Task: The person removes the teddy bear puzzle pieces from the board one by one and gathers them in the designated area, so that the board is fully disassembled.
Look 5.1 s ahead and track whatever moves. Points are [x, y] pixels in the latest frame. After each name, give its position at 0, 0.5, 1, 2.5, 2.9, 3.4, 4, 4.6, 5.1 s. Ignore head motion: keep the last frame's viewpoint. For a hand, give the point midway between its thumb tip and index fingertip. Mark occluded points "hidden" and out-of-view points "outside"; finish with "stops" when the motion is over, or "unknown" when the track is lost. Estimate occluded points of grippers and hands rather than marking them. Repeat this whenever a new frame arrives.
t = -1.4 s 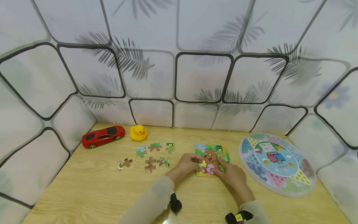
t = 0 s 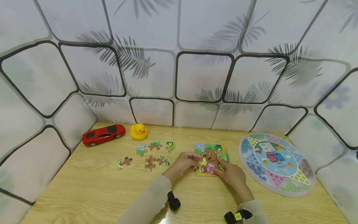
yellow puzzle piece with bear foot: [204, 165] [200, 164] [191, 162] [182, 159] stops
left hand: [202, 161] [196, 158] [187, 156] [176, 152] [180, 151] [196, 159] [208, 162] [212, 166] [212, 166]

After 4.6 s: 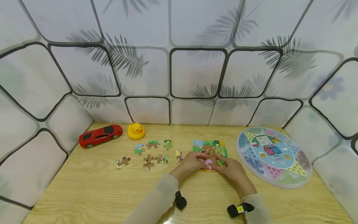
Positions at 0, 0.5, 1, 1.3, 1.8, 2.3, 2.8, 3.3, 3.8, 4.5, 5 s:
pink and brown bear belly puzzle piece: [211, 165] [211, 164] [211, 164] [211, 164] [212, 163] [212, 163] [212, 163] [212, 163] [208, 162] [189, 165] [160, 167]
left hand: [210, 162] [210, 162] [210, 163] [210, 163] [209, 161] [209, 159] [209, 159] [208, 158] [205, 156] [185, 158] [157, 162]

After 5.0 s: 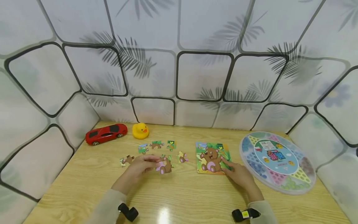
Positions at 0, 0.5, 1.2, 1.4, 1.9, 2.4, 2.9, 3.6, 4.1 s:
pink and brown bear belly puzzle piece: [164, 167] [137, 171] [134, 173] stops
left hand: [161, 161] [134, 165] [130, 164] [130, 161] [145, 159] [167, 158] [188, 159] [216, 158] [221, 160]

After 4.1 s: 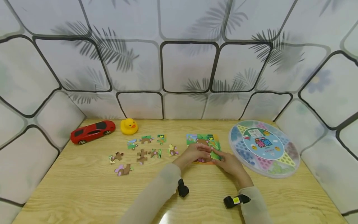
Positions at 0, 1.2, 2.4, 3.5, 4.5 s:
green foliage corner puzzle piece: [216, 156] [217, 157] [215, 156] [190, 163] [157, 166]
left hand: [211, 152] [213, 152] [210, 152] [184, 156] [153, 159]

